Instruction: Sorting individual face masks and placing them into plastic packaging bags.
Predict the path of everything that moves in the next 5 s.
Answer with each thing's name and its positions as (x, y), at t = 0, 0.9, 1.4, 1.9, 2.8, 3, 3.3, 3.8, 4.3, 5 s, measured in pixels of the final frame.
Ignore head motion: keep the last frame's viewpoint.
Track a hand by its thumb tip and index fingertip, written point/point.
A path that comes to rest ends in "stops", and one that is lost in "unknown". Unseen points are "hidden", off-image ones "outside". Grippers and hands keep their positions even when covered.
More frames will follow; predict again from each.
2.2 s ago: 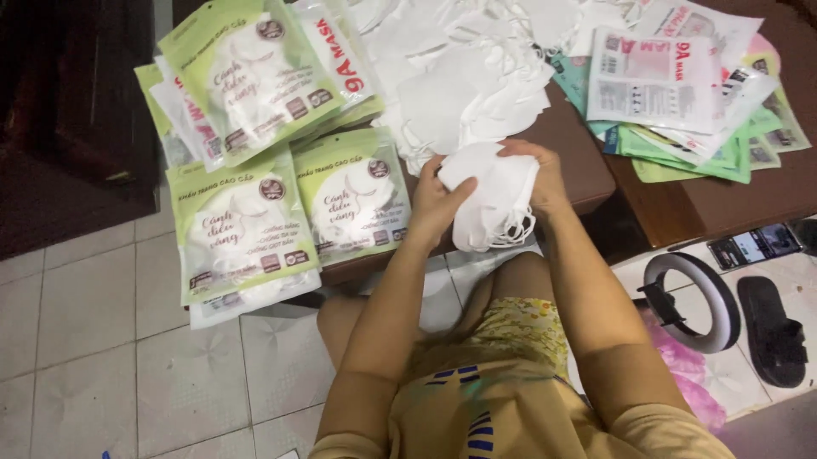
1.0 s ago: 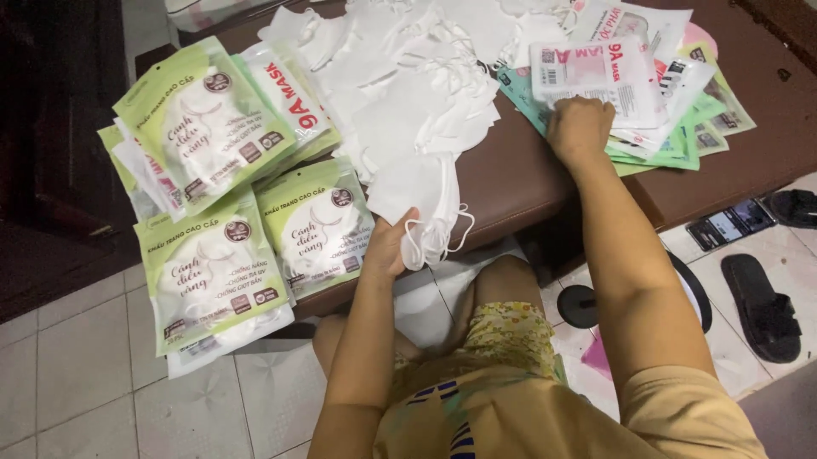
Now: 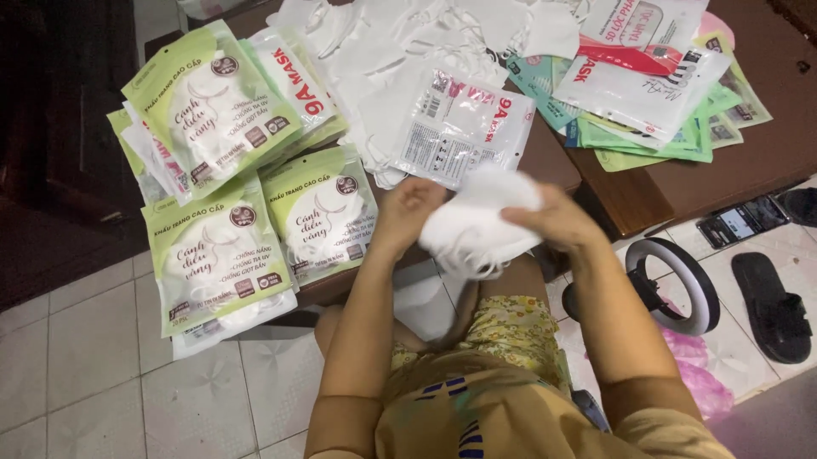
stack of white face masks: (479, 219) (546, 162) (552, 163) (529, 157) (491, 180) (466, 201) (365, 182) hidden hidden hidden
clear 9A mask bag with red lettering: (465, 130) (455, 137) (466, 136) (462, 152) (455, 192) (446, 210) (344, 197) (348, 215) (317, 208) (317, 208)
left hand: (446, 199)/(438, 188) (492, 168)/(488, 163) (495, 180)/(494, 172) (498, 188)/(502, 184) (422, 207)/(371, 162) (429, 256)/(419, 242) (385, 231)/(376, 213) (446, 305)/(445, 290) (454, 278)/(452, 266) (461, 209)/(454, 196)
right hand: (504, 215)/(506, 202) (558, 171)/(573, 161) (551, 175)/(566, 161) (527, 173)/(535, 171) (507, 225)/(505, 228) (490, 232)/(498, 243) (469, 202)/(476, 172) (386, 175)/(393, 160) (439, 139)/(438, 133) (435, 105)/(443, 100)

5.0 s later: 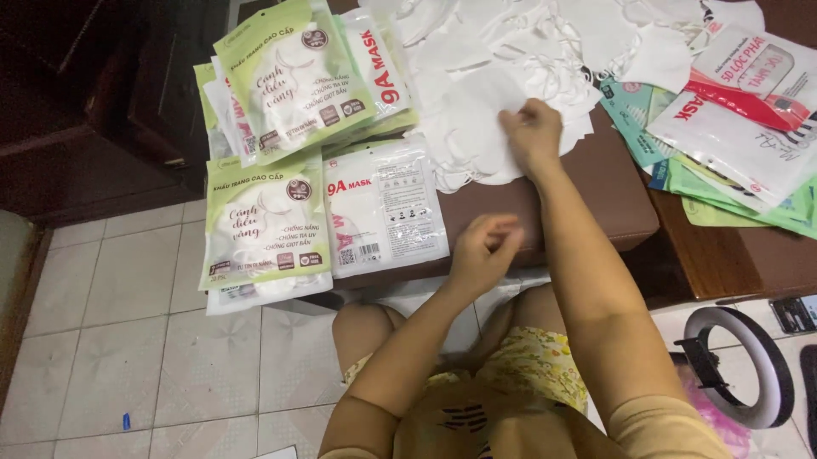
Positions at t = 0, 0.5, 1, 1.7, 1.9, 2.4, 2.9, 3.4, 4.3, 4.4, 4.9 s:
white folded face mask: (488, 112) (550, 164) (560, 165) (546, 165) (556, 175) (561, 189) (565, 192) (569, 196) (562, 191) stops
white folded face mask: hidden hidden (466, 103) (488, 82) (556, 102) (532, 143) (581, 141) hidden hidden hidden hidden
white folded face mask: hidden hidden hidden hidden hidden hidden (457, 108) (554, 136) (572, 145) (572, 142) (540, 150)
white folded face mask: hidden hidden hidden hidden hidden hidden hidden hidden (464, 100) (463, 101) (511, 37)
left hand: (520, 231)/(514, 216) (531, 156)/(525, 148) (525, 155)/(525, 142) (525, 156)/(531, 141) (518, 149)/(529, 135) (539, 155)/(545, 140) (534, 153)/(538, 146) (496, 134)/(531, 126) (536, 156)/(539, 138) (536, 156)/(539, 140) (530, 151)/(540, 146)
right hand: (507, 116)/(516, 112) (578, 127)/(592, 113) (465, 134)/(472, 114) (519, 73)/(528, 56) (586, 81)/(591, 68) (521, 94)/(526, 77) (485, 95)/(489, 81) (586, 129)/(593, 117) (463, 115)/(471, 82) (464, 117)/(469, 83) (527, 43)/(532, 35)

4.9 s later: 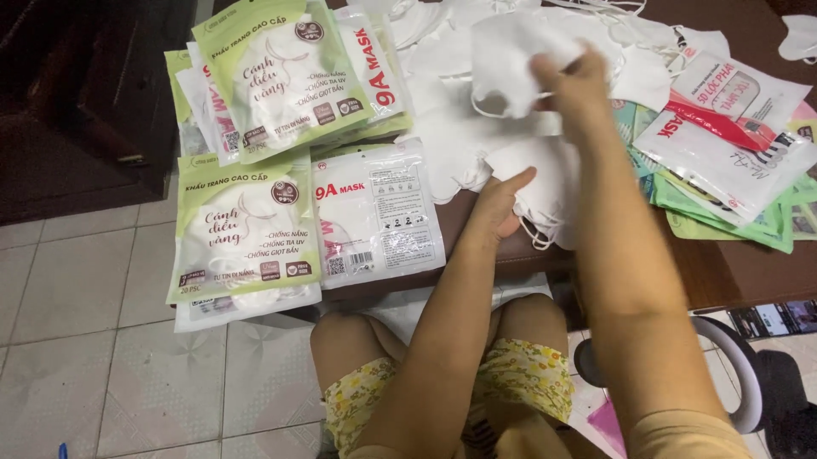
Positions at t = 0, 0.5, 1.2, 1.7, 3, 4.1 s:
white folded face mask: (551, 210) (568, 224) hidden hidden (568, 235) (564, 231)
white folded face mask: (517, 61) (525, 157) (559, 160) (515, 164) hidden hidden
white folded face mask: hidden hidden (456, 122) (479, 89) (542, 165) (478, 160)
left hand: (528, 172)/(535, 168) (537, 175)/(532, 165) (533, 177)/(529, 168) (532, 180)/(532, 176) (541, 178)/(537, 171) (492, 151)/(528, 155)
right hand: (533, 69)/(536, 62) (557, 136)/(584, 102) (457, 141)/(467, 104) (501, 82)/(504, 71) (577, 123)/(597, 101) (577, 134)/(595, 119)

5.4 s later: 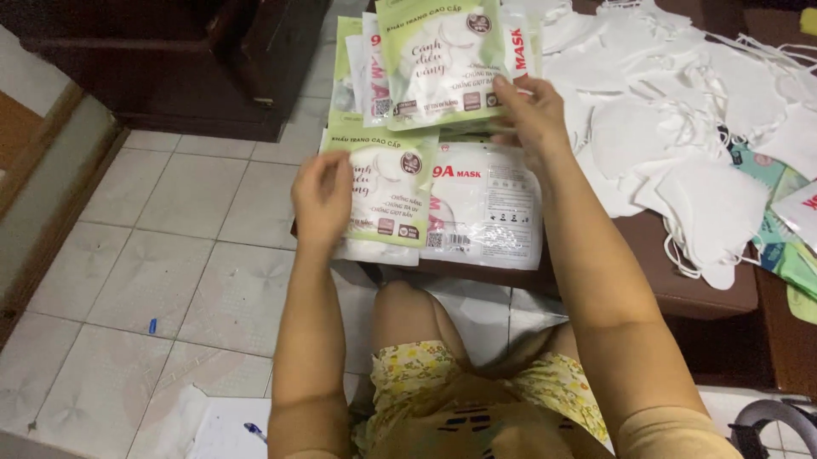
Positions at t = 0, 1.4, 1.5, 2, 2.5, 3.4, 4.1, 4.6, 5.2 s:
clear 9A mask bag with red lettering: (481, 204) (481, 204) (481, 204) (481, 204) (481, 204) (488, 203) (567, 51) (503, 23) (538, 36)
light green mask package: (442, 57) (538, 50) (534, 57) (494, 57) (530, 87) stops
light green mask package: (380, 185) (380, 185) (380, 185) (380, 185) (383, 177) (395, 189) (380, 68) (413, 36) (444, 46)
mint green mask package: hidden (425, 60) (415, 48) (410, 49) (421, 42) (421, 42) (421, 42) hidden hidden
left hand: (347, 162)/(347, 154) (425, 115)/(436, 59) (415, 101)/(425, 49) (447, 112)/(426, 52) (312, 194)/(292, 199) (360, 243)/(344, 242) (267, 111)/(265, 108) (338, 73)/(339, 70) (312, 156)/(283, 146)
right hand: (496, 77)/(517, 81) (571, 81)/(579, 74) (565, 80)/(573, 72) (518, 79)/(534, 74) (547, 220)/(561, 206) (496, 230)/(511, 204) (581, 91)/(605, 55) (523, 42)/(540, 18) (568, 131)/(591, 102)

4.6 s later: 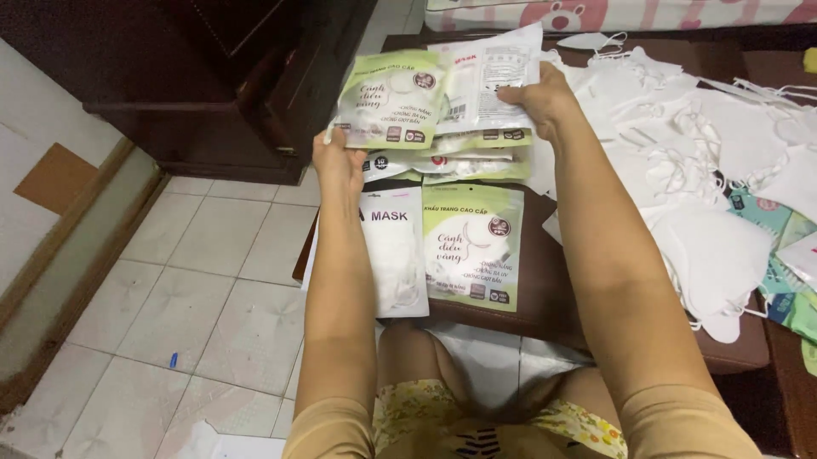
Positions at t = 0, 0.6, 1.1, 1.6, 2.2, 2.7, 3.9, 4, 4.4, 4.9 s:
clear 9A mask bag with red lettering: (483, 79) (519, 87) stops
light green mask package: (391, 99) (380, 118) stops
light green mask package: (471, 246) (471, 246) (471, 246) (471, 246) (471, 246) (471, 246) (488, 248) (510, 254) (403, 254) (353, 230)
white 9A mask package with purple lettering: (387, 252) (387, 252) (386, 246) (395, 238) (337, 238) (427, 74) (443, 81) stops
left hand: (335, 127)/(337, 123) (306, 205)/(280, 196) (396, 290)/(341, 259) (372, 277)/(365, 276) (301, 286)/(303, 270) (388, 90)/(389, 89) (396, 278)/(381, 263) (376, 287)/(366, 276) (381, 283)/(363, 267) (328, 246)/(293, 236)
right hand: (506, 93)/(523, 70) (553, 176)/(574, 148) (494, 299)/(517, 248) (517, 246)/(539, 226) (545, 234)/(551, 226) (547, 238)/(549, 231) (531, 233)/(537, 225) (560, 236)/(562, 226) (460, 237)/(463, 230) (415, 212)/(427, 202)

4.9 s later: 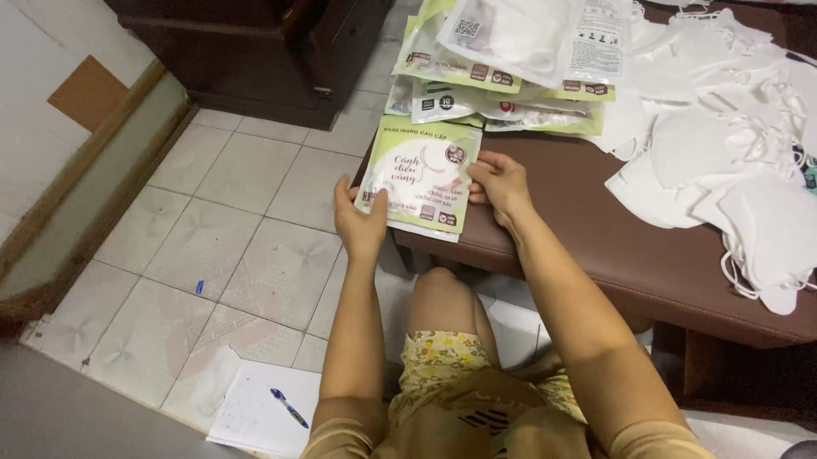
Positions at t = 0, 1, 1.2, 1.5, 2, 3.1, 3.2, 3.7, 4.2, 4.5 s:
light green mask package: (419, 175) (488, 193) stops
white folded face mask: (771, 232) (771, 232) (771, 232) (771, 232) (771, 232) (771, 232) (771, 232) (809, 214) (654, 176) (626, 187)
white folded face mask: hidden (707, 190) (707, 190) (707, 190) (707, 190) (617, 178) (613, 185) (640, 186) (613, 225) hidden
left hand: (380, 193)/(345, 179) (586, 225)/(583, 197) (593, 223)/(586, 194) (600, 223)/(589, 194) (588, 219)/(583, 194) (607, 161)/(590, 151) (605, 160)/(590, 152) (631, 171)/(615, 129) (638, 166)/(630, 164) (603, 162)/(606, 148)
right hand: (471, 168)/(482, 159) (595, 214)/(601, 225) (599, 214)/(603, 226) (598, 215)/(601, 226) (657, 215)/(654, 201) (699, 220)/(705, 199) (726, 226)/(759, 198) (790, 222)/(787, 214) (651, 192)/(646, 184) (728, 201)/(746, 183)

